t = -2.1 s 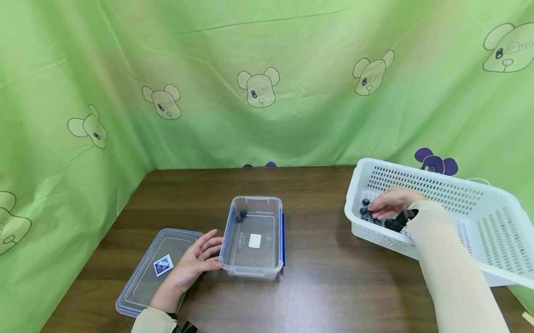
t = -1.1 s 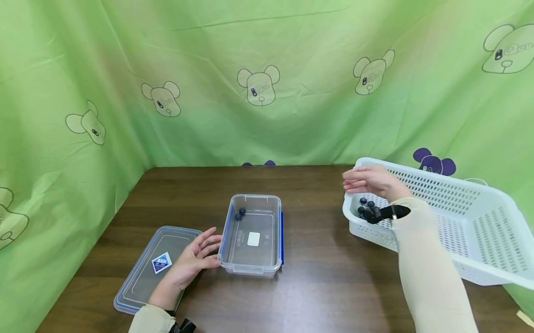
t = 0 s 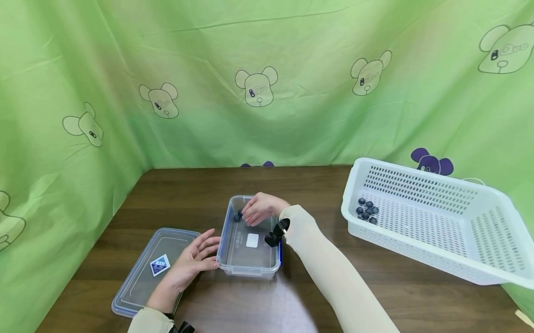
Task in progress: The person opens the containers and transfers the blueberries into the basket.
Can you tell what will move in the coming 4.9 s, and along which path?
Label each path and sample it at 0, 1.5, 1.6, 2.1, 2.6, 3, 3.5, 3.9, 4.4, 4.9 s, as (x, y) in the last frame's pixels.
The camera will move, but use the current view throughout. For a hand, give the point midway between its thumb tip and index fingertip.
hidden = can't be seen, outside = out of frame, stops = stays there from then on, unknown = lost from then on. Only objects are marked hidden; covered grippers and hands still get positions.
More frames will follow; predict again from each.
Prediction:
dark blueberry: (237, 218) (235, 219) (236, 218) (243, 203) (275, 184) (319, 169) (365, 176) (373, 188) (376, 208) (376, 215)
right hand: (258, 216) (249, 221) (250, 218) (258, 203) (289, 184) (335, 169) (381, 176) (389, 189) (388, 209) (390, 212)

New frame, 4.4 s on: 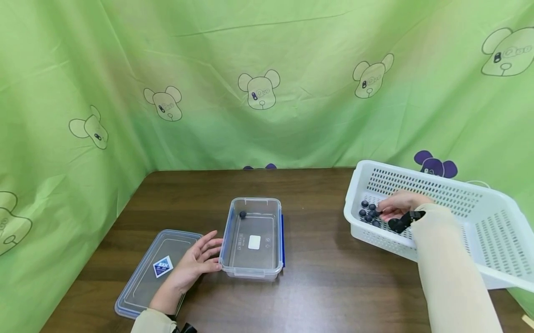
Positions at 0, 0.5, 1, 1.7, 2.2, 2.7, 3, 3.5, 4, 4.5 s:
dark blueberry: (243, 215) (243, 215) (243, 215) (243, 215) (243, 215) (243, 215) (243, 215) (238, 222) (237, 223) (245, 204)
right hand: (391, 211) (393, 215) (388, 199) (348, 181) (291, 197) (262, 212) (257, 216) (251, 223) (249, 224) (258, 204)

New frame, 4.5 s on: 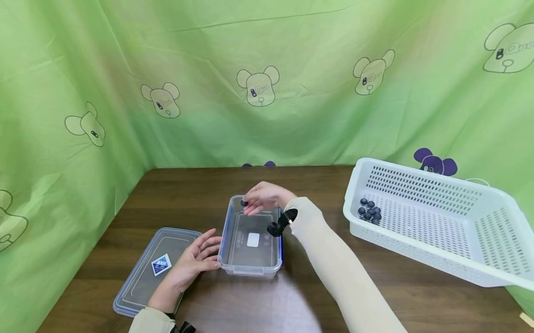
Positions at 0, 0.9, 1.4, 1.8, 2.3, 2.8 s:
dark blueberry: (244, 203) (325, 178) (365, 181) (367, 186) (370, 202) hidden
right hand: (257, 202) (339, 176) (381, 179) (383, 185) (383, 199) unknown

